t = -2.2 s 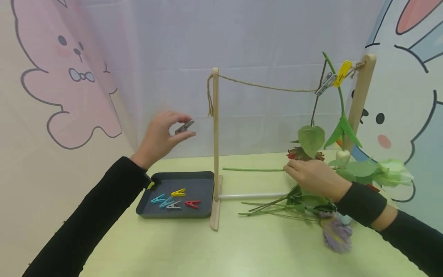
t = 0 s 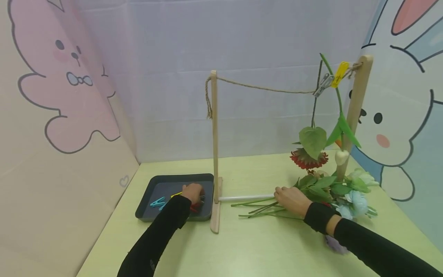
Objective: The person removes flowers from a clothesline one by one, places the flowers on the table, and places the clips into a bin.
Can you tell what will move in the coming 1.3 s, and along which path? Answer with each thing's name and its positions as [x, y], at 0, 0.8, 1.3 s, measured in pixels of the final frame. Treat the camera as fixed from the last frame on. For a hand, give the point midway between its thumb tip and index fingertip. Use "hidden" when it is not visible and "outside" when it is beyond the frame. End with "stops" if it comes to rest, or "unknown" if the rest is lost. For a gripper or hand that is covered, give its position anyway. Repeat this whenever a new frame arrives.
pale green rose with long green stem: [325, 189] [340, 187] [340, 187]
left hand: [202, 199] [186, 103] [285, 38]
right hand: [280, 198] [280, 181] [313, 118]

